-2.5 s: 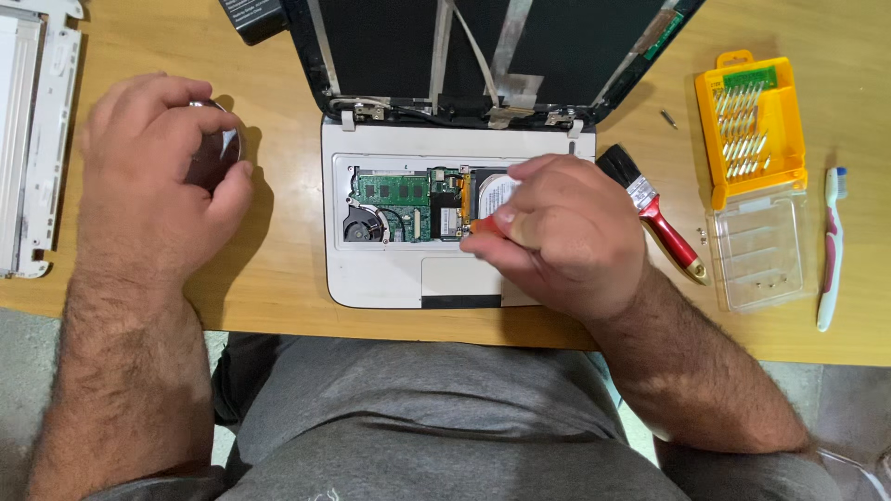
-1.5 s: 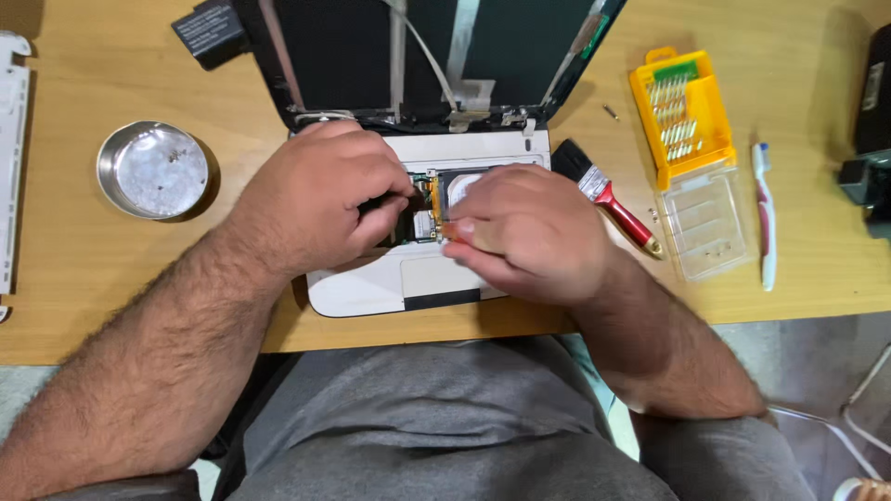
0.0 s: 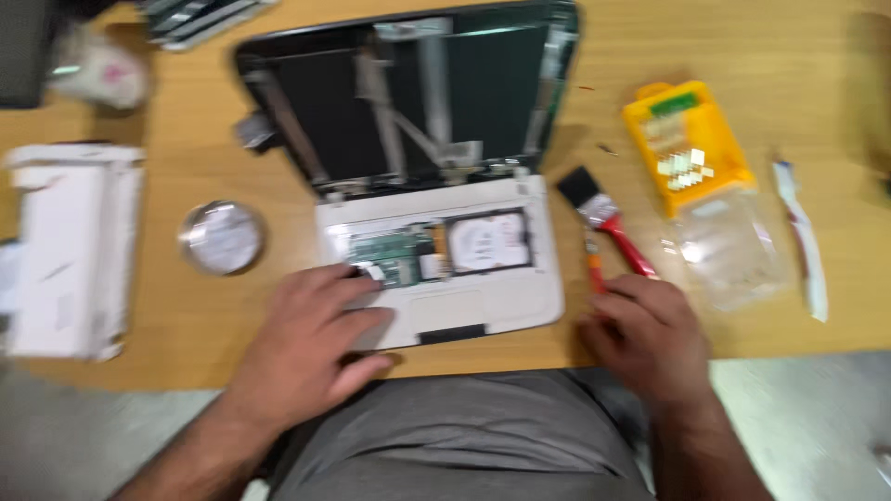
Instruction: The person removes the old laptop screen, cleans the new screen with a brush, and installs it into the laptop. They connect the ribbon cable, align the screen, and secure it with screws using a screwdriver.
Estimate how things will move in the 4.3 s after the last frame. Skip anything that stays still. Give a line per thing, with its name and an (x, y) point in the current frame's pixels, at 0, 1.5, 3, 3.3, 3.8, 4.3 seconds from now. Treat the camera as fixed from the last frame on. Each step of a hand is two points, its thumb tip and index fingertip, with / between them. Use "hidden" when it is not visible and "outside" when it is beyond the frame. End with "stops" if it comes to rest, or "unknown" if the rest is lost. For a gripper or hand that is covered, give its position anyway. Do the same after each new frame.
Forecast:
white netbook with black lid: (432, 202) (432, 202) (432, 202) (432, 202) (432, 202) (448, 192)
orange screwdriver: (594, 270) (608, 263) (599, 266) (600, 268) (611, 267) (623, 270)
LCD screen panel: (58, 257) (50, 246) (45, 235) (54, 233) (42, 253) (42, 253)
left hand: (392, 360)/(385, 315) (66, 333)/(14, 276) (95, 319)/(91, 312) (83, 316)/(102, 276) (259, 232)/(249, 157) (332, 30)/(388, 16)
right hand: (585, 315)/(595, 305) (598, 299)/(609, 284) (591, 306)/(597, 297) (591, 307)/(598, 296) (599, 305)/(605, 293) (618, 310)/(618, 308)

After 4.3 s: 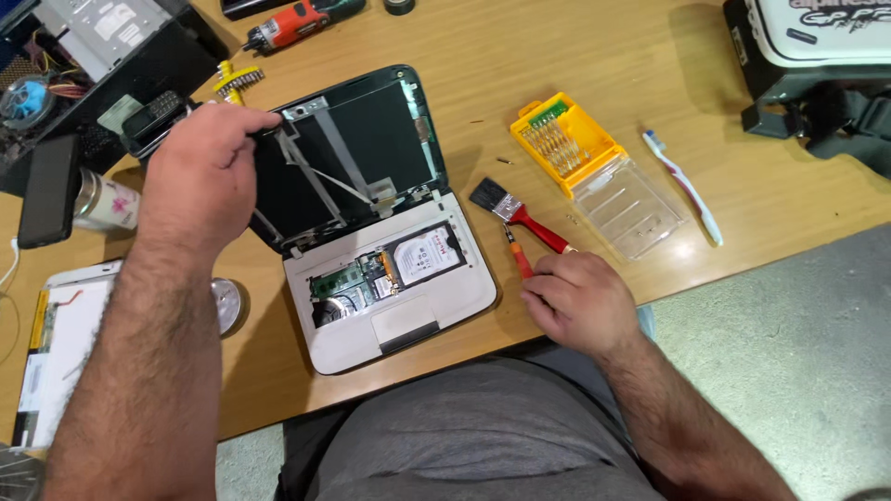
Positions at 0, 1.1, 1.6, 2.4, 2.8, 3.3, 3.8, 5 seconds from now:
white netbook with black lid: (369, 234) (346, 231) (383, 236) (423, 243) (409, 233) (389, 223) stops
orange screwdriver: (519, 256) (514, 276) stops
display ribbon cable: (341, 185) (341, 185) (341, 185) (341, 185) (341, 185) (341, 185) (341, 185) (387, 281)
left hand: (233, 140)/(272, 121) (162, 207)/(189, 169) (229, 288)/(235, 240) (371, 424)/(389, 371) (430, 429)/(444, 351) (448, 433)/(451, 338) (392, 386)/(414, 337) (361, 271)/(363, 265)
right hand: (525, 289)/(524, 287) (437, 387)/(424, 306) (471, 313)/(486, 260) (513, 214)/(518, 179) (470, 181)/(483, 148) (444, 120)/(456, 106) (467, 141)/(479, 116) (438, 207)/(455, 179)

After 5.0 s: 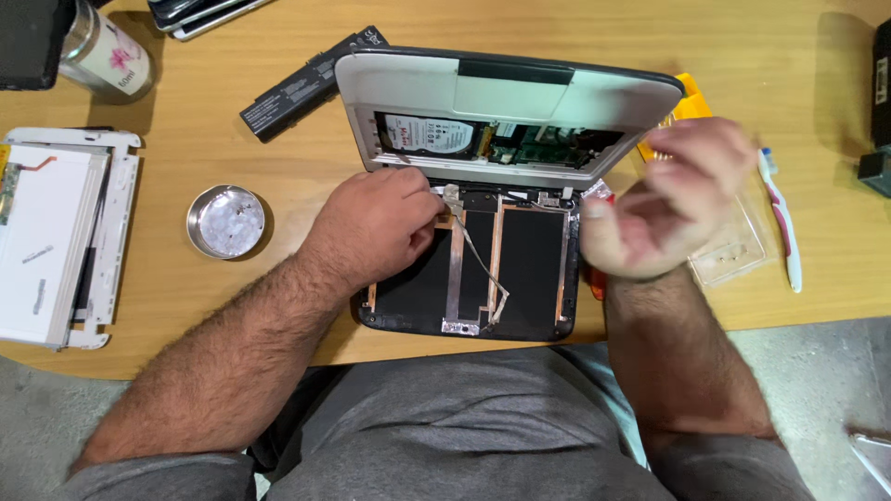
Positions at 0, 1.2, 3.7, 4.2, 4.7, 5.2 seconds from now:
LCD screen panel: (39, 244) (39, 244) hidden (406, 306) (512, 349) (576, 361)
red-handled paintbrush: (601, 192) (601, 192) (601, 192) (614, 191) (823, 287) outside
left hand: (420, 223)/(425, 216) (437, 227)/(426, 219) unknown
right hand: (595, 190)/(650, 166) (491, 296)/(494, 280) (645, 251)/(657, 232) (626, 249)/(625, 206) (776, 391)/(824, 377) outside

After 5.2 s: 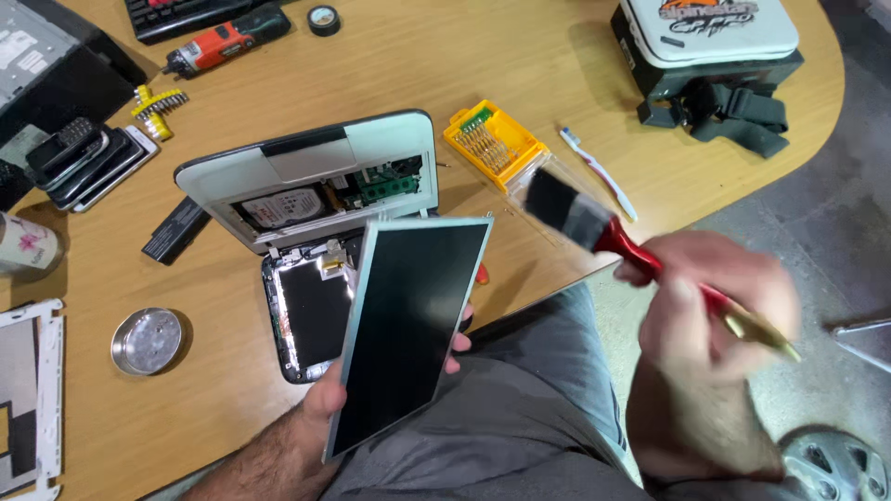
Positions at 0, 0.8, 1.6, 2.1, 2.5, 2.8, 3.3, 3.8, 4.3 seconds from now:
LCD screen panel: (406, 327) (393, 335) (333, 297) (376, 318) (481, 340) (474, 346) (455, 311) (462, 324) (457, 338)
red-handled paintbrush: (620, 244) (448, 353) (396, 490) (513, 373) (547, 258) (633, 233) (430, 401) (402, 388) (393, 424)
left hand: (341, 391)/(440, 293) (295, 387)/(425, 275) (250, 357)/(389, 259) (349, 420)/(397, 282) (440, 377)/(416, 289) (431, 412)/(440, 364) (427, 380)/(433, 333) (426, 384)/(446, 335) (427, 396)/(442, 339)
right hand: (660, 265)/(649, 265) (530, 371)/(515, 364) outside (599, 409)/(609, 405) (526, 350)/(569, 329) (646, 322)/(627, 292) (528, 450)/(521, 430) (495, 431)/(516, 429) (474, 433)/(514, 428)

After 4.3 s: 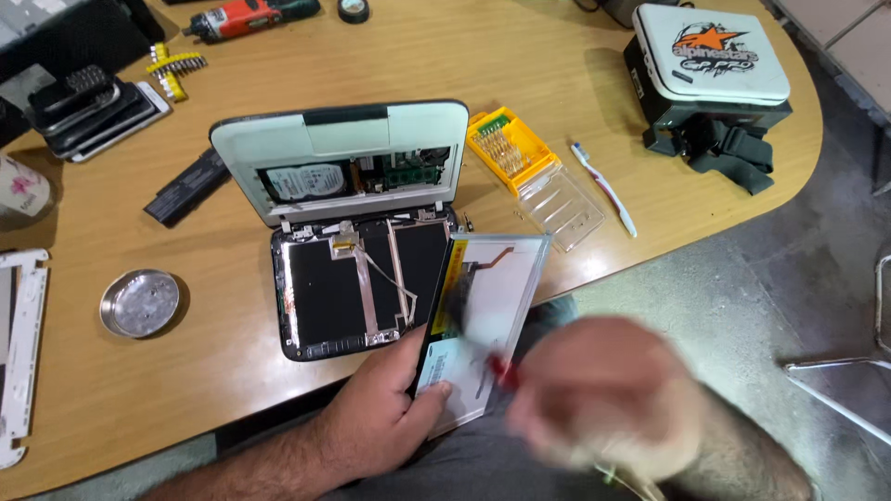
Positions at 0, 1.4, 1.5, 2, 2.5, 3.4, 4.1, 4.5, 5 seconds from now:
LCD screen panel: (476, 327) (191, 313) (176, 329) (308, 307) (475, 329) (528, 256) (497, 236) (501, 232) (530, 228)
red-handled paintbrush: (501, 369) (670, 184) (659, 186) (638, 193) (515, 197) (515, 197) (515, 197) (515, 197) hidden
left hand: (442, 381)/(461, 327) (179, 378)/(158, 336) (143, 384)/(123, 340) (253, 340)/(253, 304) (402, 320)/(418, 303) (342, 262)/(332, 250) (365, 240)/(368, 226) (383, 239)/(373, 226) (394, 229)/(374, 230)
right hand: (510, 411)/(546, 409) (713, 202)/(701, 192) (699, 203)/(694, 192) (659, 224)/(674, 201) (580, 328)/(578, 239) (532, 300)/(524, 285) (517, 278)/(518, 279) (506, 263)/(506, 251) (528, 278)/(539, 291)

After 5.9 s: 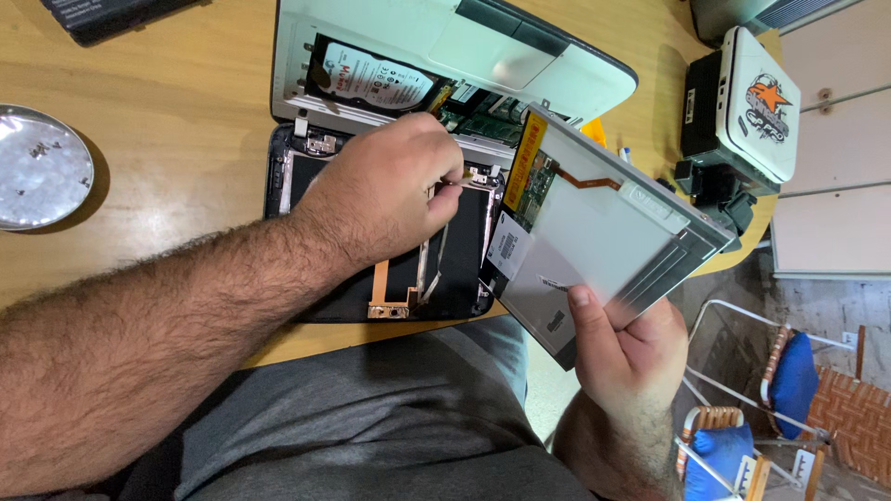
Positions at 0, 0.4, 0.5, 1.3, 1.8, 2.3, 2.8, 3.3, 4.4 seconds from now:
LCD screen panel: (596, 239) (590, 245) (590, 247) (588, 239) (589, 238) (582, 237) (580, 241) (575, 238) (571, 240)
display ribbon cable: (443, 248) (438, 256) (442, 260) (429, 261) (431, 258) (431, 257) (433, 264) hidden hidden
left hand: (450, 188)/(439, 189) (450, 187)/(433, 192) (450, 188)/(441, 197) (485, 208)/(479, 213) (488, 212)/(485, 219) (487, 210)/(484, 221) (486, 221)/(476, 227) (466, 204)/(456, 222) (481, 207)/(483, 225)
right hand: (583, 293)/(587, 311) (579, 299)/(586, 325) (578, 301)/(582, 325) (580, 292)/(584, 296) (587, 301)/(593, 293) (579, 299)/(584, 291) (578, 300)/(584, 300) (576, 297)/(582, 289) (565, 302)/(574, 294)

